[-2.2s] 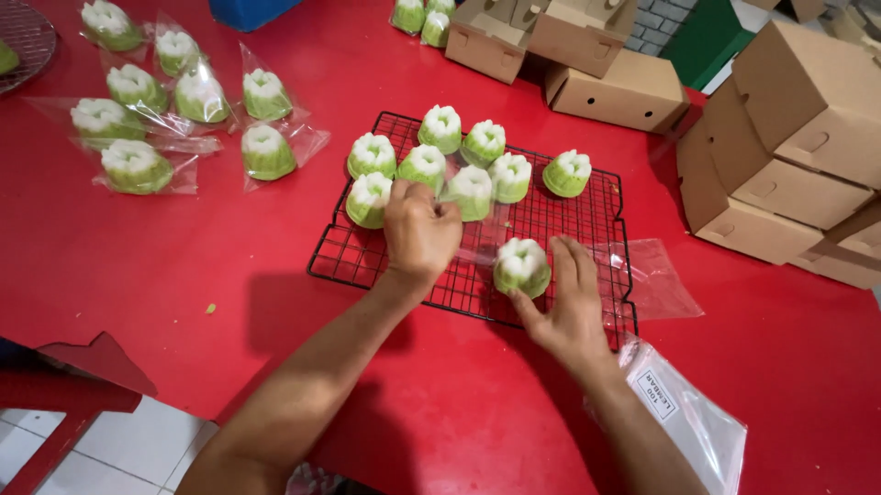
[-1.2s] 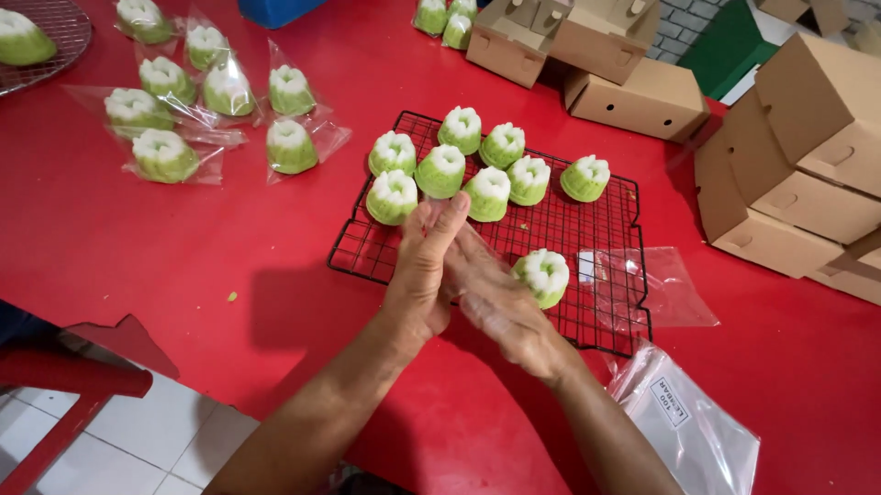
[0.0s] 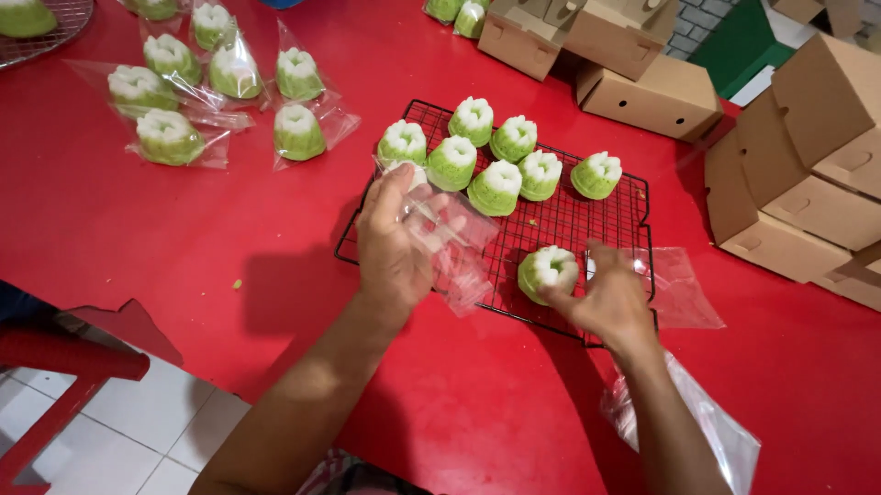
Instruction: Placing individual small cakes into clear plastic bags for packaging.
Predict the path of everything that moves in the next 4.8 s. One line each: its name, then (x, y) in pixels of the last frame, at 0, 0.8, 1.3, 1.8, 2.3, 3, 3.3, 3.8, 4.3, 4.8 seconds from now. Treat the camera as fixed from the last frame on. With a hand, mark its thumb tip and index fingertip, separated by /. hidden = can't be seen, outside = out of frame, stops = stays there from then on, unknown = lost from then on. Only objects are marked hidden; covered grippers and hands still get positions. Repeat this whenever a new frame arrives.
small green and white cake: (548, 274) (555, 332) (522, 265) (522, 265) (522, 265) (547, 263) (587, 292) (553, 328) (528, 314) (518, 296)
small clear plastic bag: (447, 245) (424, 233) (424, 234) (449, 221) (471, 265) (442, 232) (437, 234) (432, 233) (438, 225) (439, 220)
left hand: (408, 167)/(410, 174) (360, 179)/(399, 154) (356, 183)/(391, 165) (420, 205)/(432, 167) (429, 195)/(431, 187) (376, 169)/(410, 167) (370, 181)/(405, 149) (359, 200)/(401, 143) (365, 201)/(403, 147) (370, 199)/(403, 148)
right hand: (542, 290)/(590, 244) (554, 362)/(560, 297) (533, 279)/(582, 234) (422, 336)/(412, 253) (470, 336)/(468, 269) (527, 273)/(560, 248) (591, 315)/(592, 263) (580, 362)/(586, 285) (542, 345)/(561, 274) (518, 328)/(545, 261)

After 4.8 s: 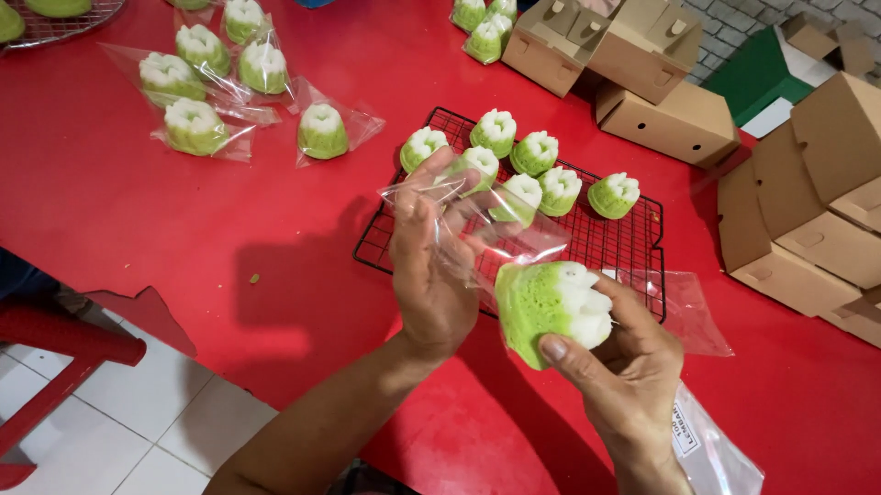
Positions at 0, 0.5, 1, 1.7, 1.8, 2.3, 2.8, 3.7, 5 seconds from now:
small green and white cake: (552, 311) (537, 300) (564, 282) (557, 277) (557, 276) (562, 276) (553, 277) (496, 291) (505, 283)
small clear plastic bag: (479, 230) (485, 214) (540, 191) (531, 193) (531, 194) (538, 195) (529, 208) (467, 250) (490, 242)
left hand: (416, 205)/(446, 156) (492, 225)/(471, 162) (527, 295)/(514, 219) (513, 288)/(517, 268) (516, 292)/(519, 268) (502, 280)/(515, 263) (507, 285)/(513, 277) (459, 279)/(461, 281) (469, 282)/(470, 283)
right hand: (548, 342)/(576, 276) (525, 348)/(574, 233) (579, 305)/(563, 300) (581, 302)/(560, 270) (579, 303)/(558, 267) (589, 299)/(567, 267) (542, 296)/(544, 259) (473, 322)/(496, 266) (481, 305)/(515, 258)

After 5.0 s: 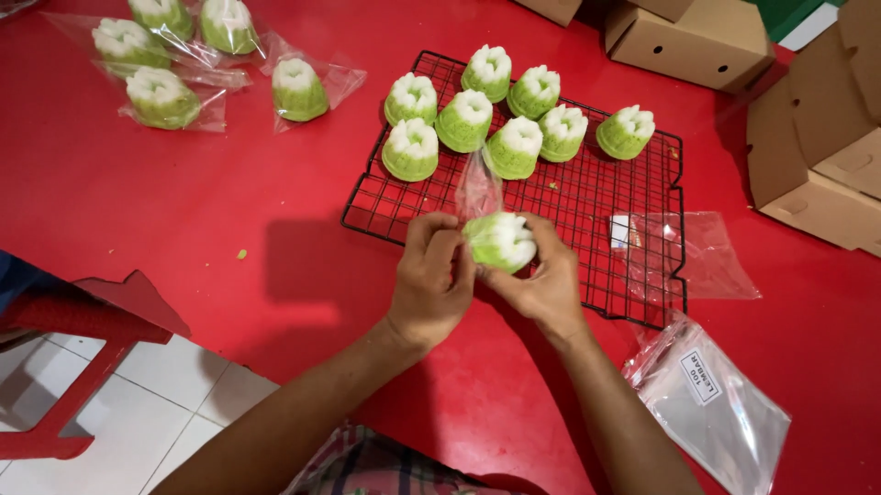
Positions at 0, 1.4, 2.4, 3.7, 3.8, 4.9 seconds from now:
small green and white cake: (500, 243) (528, 229) (558, 221) (561, 218) (559, 217) (551, 213)
small clear plastic bag: (482, 199) (518, 190) (546, 200) (553, 196) (550, 196) (547, 204)
left hand: (460, 245)/(462, 246) (509, 226)/(509, 228) (482, 112)/(488, 116) (519, 242)/(523, 183) (520, 245)/(522, 190) (534, 250)/(545, 206)
right hand: (477, 268)/(510, 215) (509, 237)/(547, 199) (532, 257)/(562, 197) (539, 235)/(560, 190) (532, 231)/(559, 189) (531, 224)/(549, 194)

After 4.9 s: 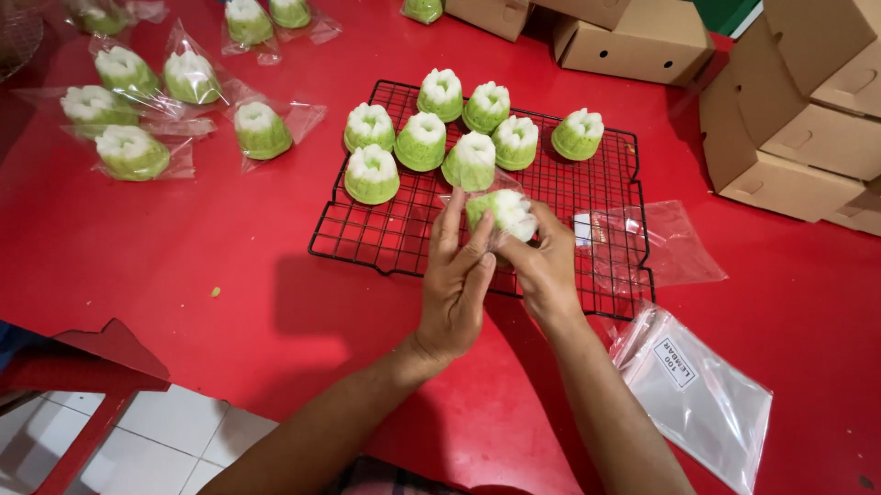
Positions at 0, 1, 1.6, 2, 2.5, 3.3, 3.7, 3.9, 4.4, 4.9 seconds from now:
small green and white cake: (501, 219) (519, 216) (500, 235) (489, 236) (501, 223) (488, 210) (471, 211) (478, 216) (506, 212) (517, 209)
small clear plastic bag: (496, 210) (505, 197) (492, 219) (485, 217) (490, 207) (474, 194) (458, 192) (465, 194) (501, 200) (509, 189)
left hand: (486, 255)/(490, 213) (430, 198)/(448, 189) (453, 160)/(432, 128) (485, 143)/(477, 129) (407, 180)/(438, 205) (422, 161)/(481, 154) (424, 155)/(490, 152) (431, 149)/(494, 156) (446, 157)/(503, 158) (440, 145)/(443, 153)
right hand: (486, 231)/(501, 201) (546, 218)/(538, 190) (504, 268)/(515, 200) (483, 264)/(502, 208) (493, 249)/(519, 198) (491, 243)/(538, 191) (495, 259)/(515, 208) (492, 262)/(522, 186) (492, 253)/(533, 181) (522, 236)/(541, 191)

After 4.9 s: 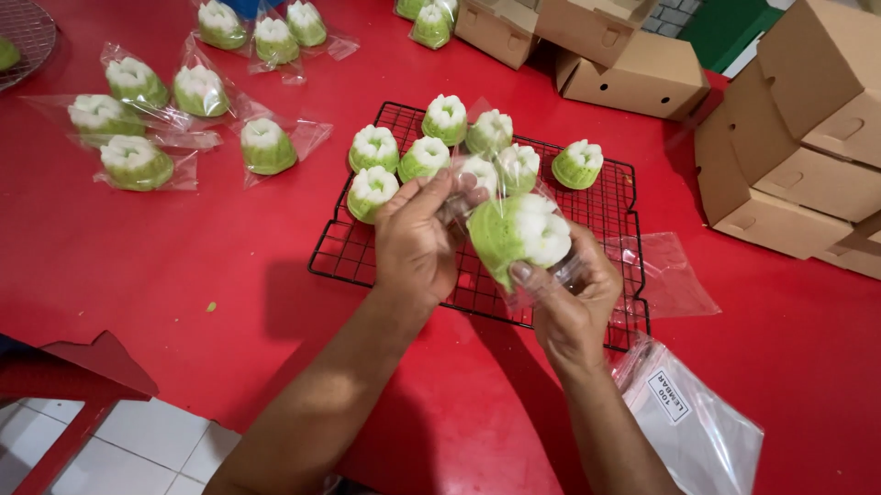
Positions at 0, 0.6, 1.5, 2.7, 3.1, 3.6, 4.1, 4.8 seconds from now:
small green and white cake: (519, 238) (519, 216) (481, 230) (454, 239) (448, 237) (447, 236) (460, 224) (461, 226)
small clear plastic bag: (512, 217) (512, 205) (475, 230) (454, 241) (452, 242) (457, 246) (473, 241) (478, 243)
left hand: (446, 171)/(448, 179) (511, 271)/(509, 211) (494, 272)/(505, 233) (479, 289)/(485, 251) (479, 294)/(486, 258) (474, 286)/(465, 241) (459, 241)/(441, 204) (391, 168)/(460, 168)
right hand: (523, 265)/(543, 221) (514, 253)/(531, 205) (475, 258)/(500, 230) (457, 269)/(479, 250) (458, 270)/(479, 255) (468, 272)/(473, 260) (485, 252)/(488, 221) (459, 276)/(498, 204)

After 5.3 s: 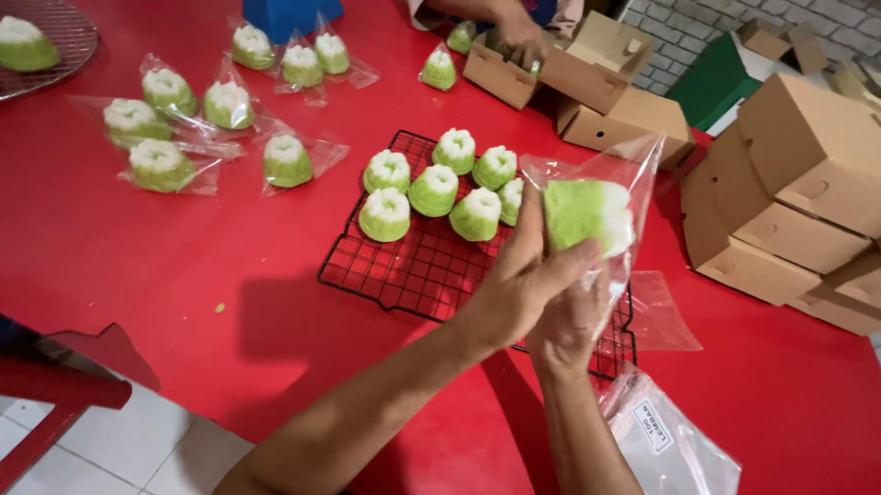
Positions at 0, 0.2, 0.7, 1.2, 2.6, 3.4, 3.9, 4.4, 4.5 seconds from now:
small green and white cake: (586, 219) (602, 217) (564, 221) (535, 223) (351, 111) (356, 131) (340, 89) stops
small clear plastic bag: (593, 227) (608, 230) (568, 227) (541, 226) (353, 108) (359, 131) (339, 93) stops
left hand: (538, 204)/(546, 178) (605, 249)/(577, 172) (587, 254)/(543, 181) (476, 176)/(518, 175) (302, 179)/(254, 152) (286, 160)/(269, 125) (234, 120)/(230, 85) (598, 391)/(603, 398) (607, 406)/(614, 410)
right hand: (568, 263)/(594, 208) (605, 260)/(603, 213) (579, 250)/(594, 203) (515, 258)/(544, 214) (326, 126)/(346, 128) (312, 157)/(323, 159) (572, 228)/(573, 206) (694, 385)/(707, 375) (695, 386)/(701, 378)

